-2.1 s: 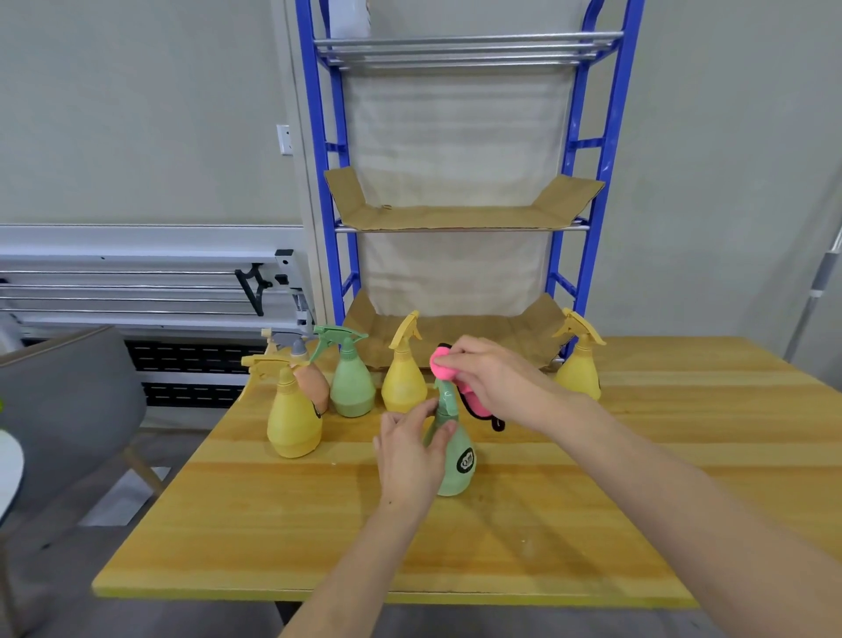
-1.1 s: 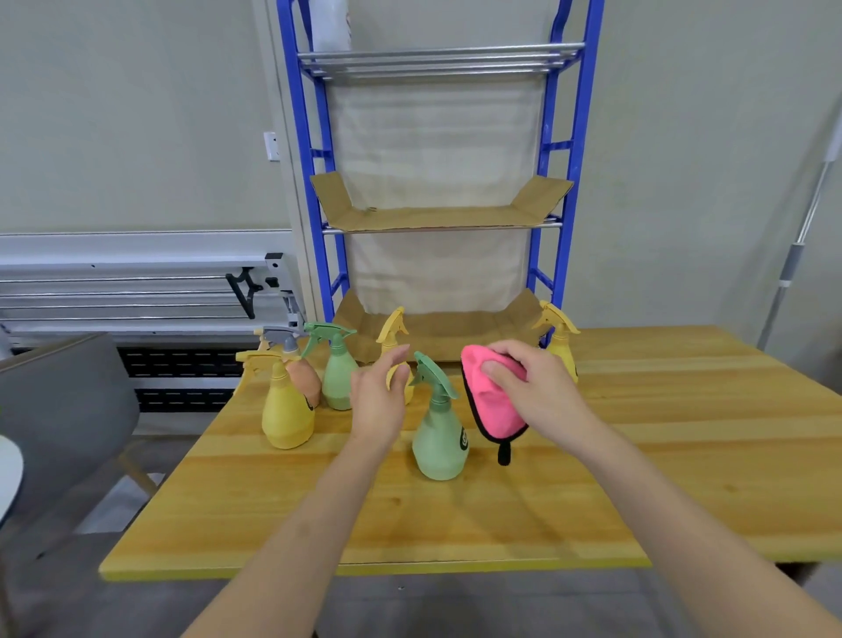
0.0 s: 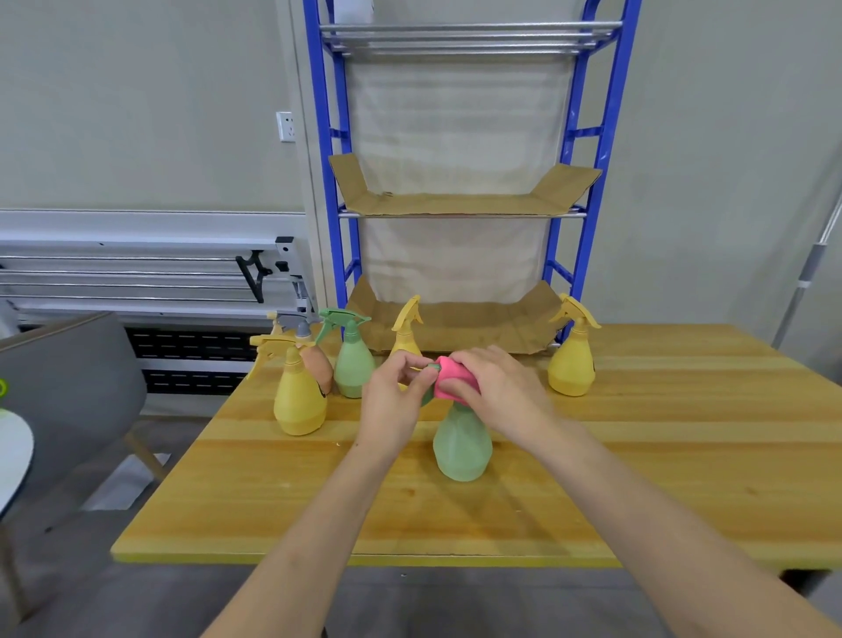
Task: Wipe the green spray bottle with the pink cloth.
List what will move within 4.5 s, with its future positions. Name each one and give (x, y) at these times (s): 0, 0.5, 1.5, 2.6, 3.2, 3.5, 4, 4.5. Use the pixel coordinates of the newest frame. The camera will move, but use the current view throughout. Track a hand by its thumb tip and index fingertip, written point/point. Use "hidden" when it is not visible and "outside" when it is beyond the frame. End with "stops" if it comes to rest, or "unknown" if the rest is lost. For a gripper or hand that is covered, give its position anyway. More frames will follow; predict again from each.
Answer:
pink cloth with black trim: (454, 378) (455, 379) (483, 388) (504, 399) (498, 413) (475, 404) (468, 414) (469, 410)
left hand: (434, 367)/(432, 370) (434, 366)/(429, 368) (436, 363)/(442, 360) (437, 366)/(428, 354) (445, 374)/(452, 367) (445, 372)/(458, 366) stops
right hand: (441, 377)/(449, 362) (442, 380)/(457, 366) (464, 396)/(460, 367) (502, 379)/(491, 356) (501, 378)/(495, 365) (477, 363)/(461, 356) (465, 406)/(457, 388) (462, 407)/(456, 390)

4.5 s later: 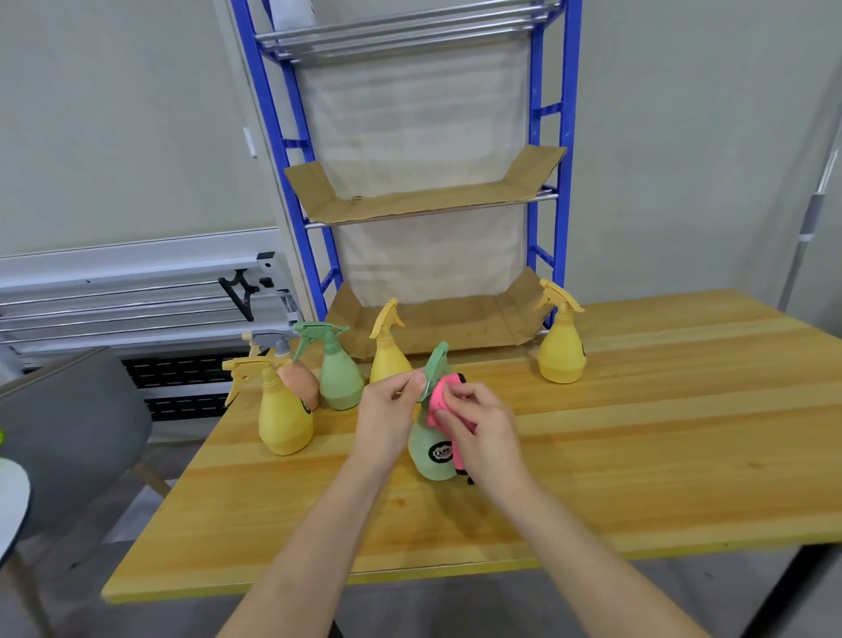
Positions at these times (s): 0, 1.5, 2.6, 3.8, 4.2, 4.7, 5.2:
pink cloth with black trim: (449, 413) (461, 444) (473, 410) (445, 440) (453, 456) stops
left hand: (420, 372)/(435, 374) (422, 374)/(434, 369) (423, 374)/(427, 372) (445, 391)/(430, 388) (433, 389)/(423, 391) (427, 391)/(410, 379) (426, 404)/(411, 393)
right hand: (441, 410)/(434, 393) (448, 409)/(435, 403) (466, 390)/(459, 402) (445, 412)/(443, 385) (456, 443)/(455, 410) (453, 442)/(449, 407) (453, 452)/(456, 417)

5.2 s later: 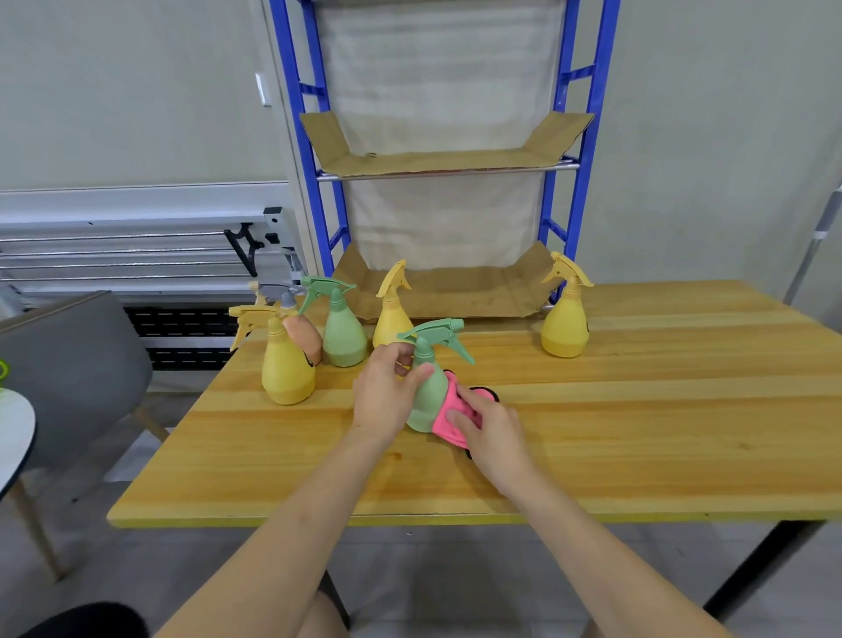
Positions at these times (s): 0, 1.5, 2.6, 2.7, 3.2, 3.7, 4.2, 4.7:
left hand: (430, 364)/(415, 352) (428, 384)/(426, 363) (428, 388)/(428, 366) (437, 386)/(429, 364) (426, 388)/(426, 361) (434, 386)/(425, 366) (427, 384)/(420, 356) (416, 385)/(418, 365)
right hand: (452, 412)/(457, 380) (464, 408)/(462, 370) (460, 385)/(450, 359) (467, 387)/(452, 364) (452, 395)/(452, 358) (454, 419)/(454, 371) (457, 384)/(442, 360) (444, 406)/(449, 359)

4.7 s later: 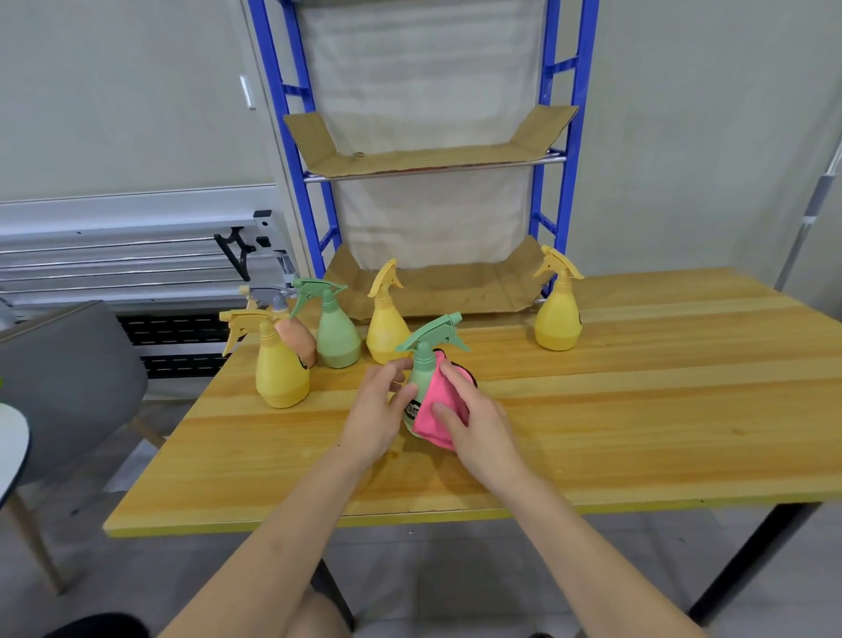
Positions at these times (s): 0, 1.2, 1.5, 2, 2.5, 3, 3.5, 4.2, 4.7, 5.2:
green spray bottle: (421, 381) (425, 387) (420, 373) (418, 350) (420, 337) (438, 323) (432, 319) (455, 334) (512, 374) (568, 351)
pink cloth with black trim: (439, 405) (450, 416) (456, 425) (449, 417) (452, 379) (459, 399) (455, 390) (474, 431) (583, 407) (638, 393)
left hand: (409, 384)/(411, 363) (438, 369)/(433, 368) (402, 352)/(408, 348) (400, 314)/(406, 317) (407, 302)/(424, 315) (413, 289)/(422, 292) (428, 296)/(424, 283) (458, 314)/(449, 298) (529, 370)/(500, 343) (577, 357)/(550, 331)
right hand: (438, 404)/(441, 356) (448, 397)/(439, 362) (454, 403)/(460, 358) (454, 381)/(455, 339) (441, 393)/(448, 347) (470, 365)/(483, 318) (451, 374)/(471, 317) (483, 391)/(477, 375) (588, 386)/(591, 372) (649, 373)/(651, 358)

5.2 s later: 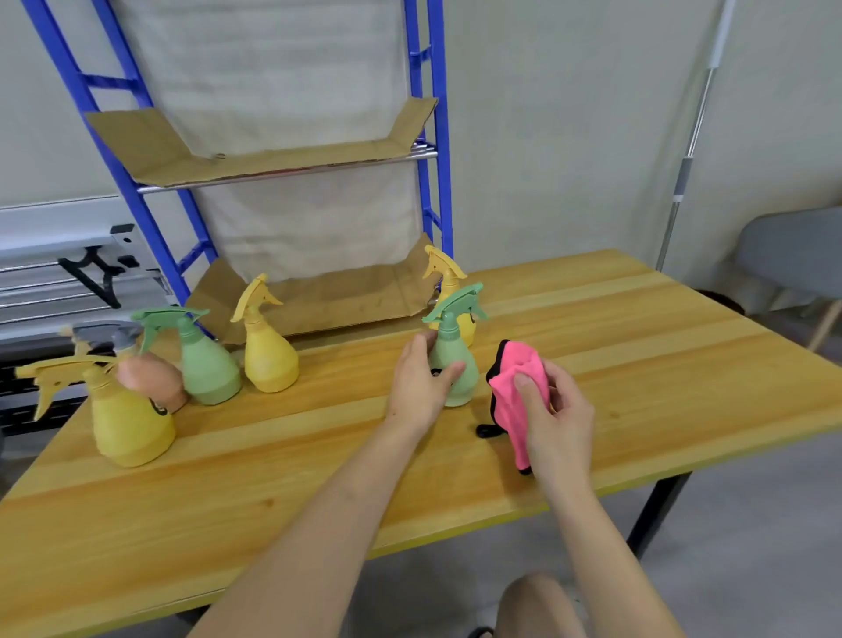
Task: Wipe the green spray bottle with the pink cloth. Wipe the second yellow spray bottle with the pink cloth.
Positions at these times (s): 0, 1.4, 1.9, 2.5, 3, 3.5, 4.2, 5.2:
green spray bottle: (453, 358) (466, 342) stops
pink cloth with black trim: (514, 397) (276, 406) (220, 397) (220, 395) (270, 361) (267, 384) (284, 402) (258, 373)
yellow spray bottle: (126, 417) (126, 417) (117, 417) (138, 422) (256, 443) (272, 445) stops
left hand: (462, 363)/(436, 337) (181, 410)/(179, 400) (33, 401)/(23, 403) (39, 372)/(55, 369) (191, 365)/(199, 361) (210, 362)/(220, 361) (212, 366)/(219, 364) (202, 378)/(212, 371)
right hand: (523, 376)/(523, 359) (280, 382)/(276, 366) (221, 369)/(220, 354) (222, 365)/(220, 349) (261, 324)/(259, 318) (217, 353)/(225, 362) (220, 371)/(242, 387) (234, 354)/(235, 353)

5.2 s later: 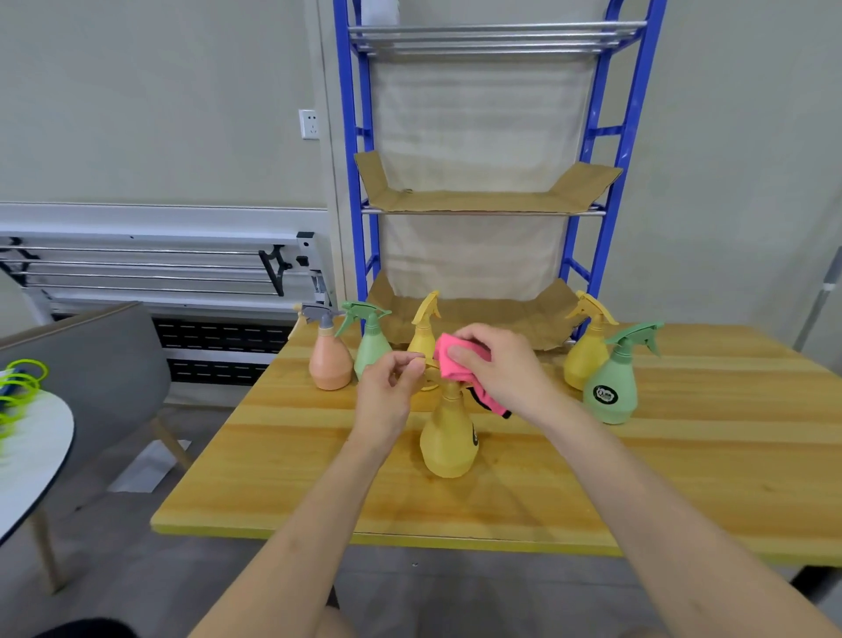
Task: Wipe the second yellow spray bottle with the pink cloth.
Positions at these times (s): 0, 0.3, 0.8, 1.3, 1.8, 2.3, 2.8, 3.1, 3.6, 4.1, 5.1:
pink cloth with black trim: (464, 366) (461, 384) (462, 388) (469, 393) (461, 386) (473, 397) (476, 403) (478, 409) (483, 407) (498, 344) (475, 375)
left hand: (417, 361)/(423, 357) (419, 362)/(423, 365) (423, 368)/(427, 373) (423, 369)/(425, 374) (424, 369)/(426, 374) (421, 365)/(423, 372) (418, 359)/(422, 364) (413, 357)/(421, 357) (451, 356)/(426, 355) (430, 360)/(444, 356) (429, 361)/(428, 370)
right hand: (452, 347)/(448, 346) (444, 382)/(441, 370) (454, 379)/(440, 375) (457, 381)/(438, 366) (435, 394)/(448, 375) (444, 398)/(449, 377) (453, 394)/(444, 366) (459, 395)/(459, 371) (475, 384)/(473, 357) (498, 323)/(495, 303) (447, 372)/(444, 364)

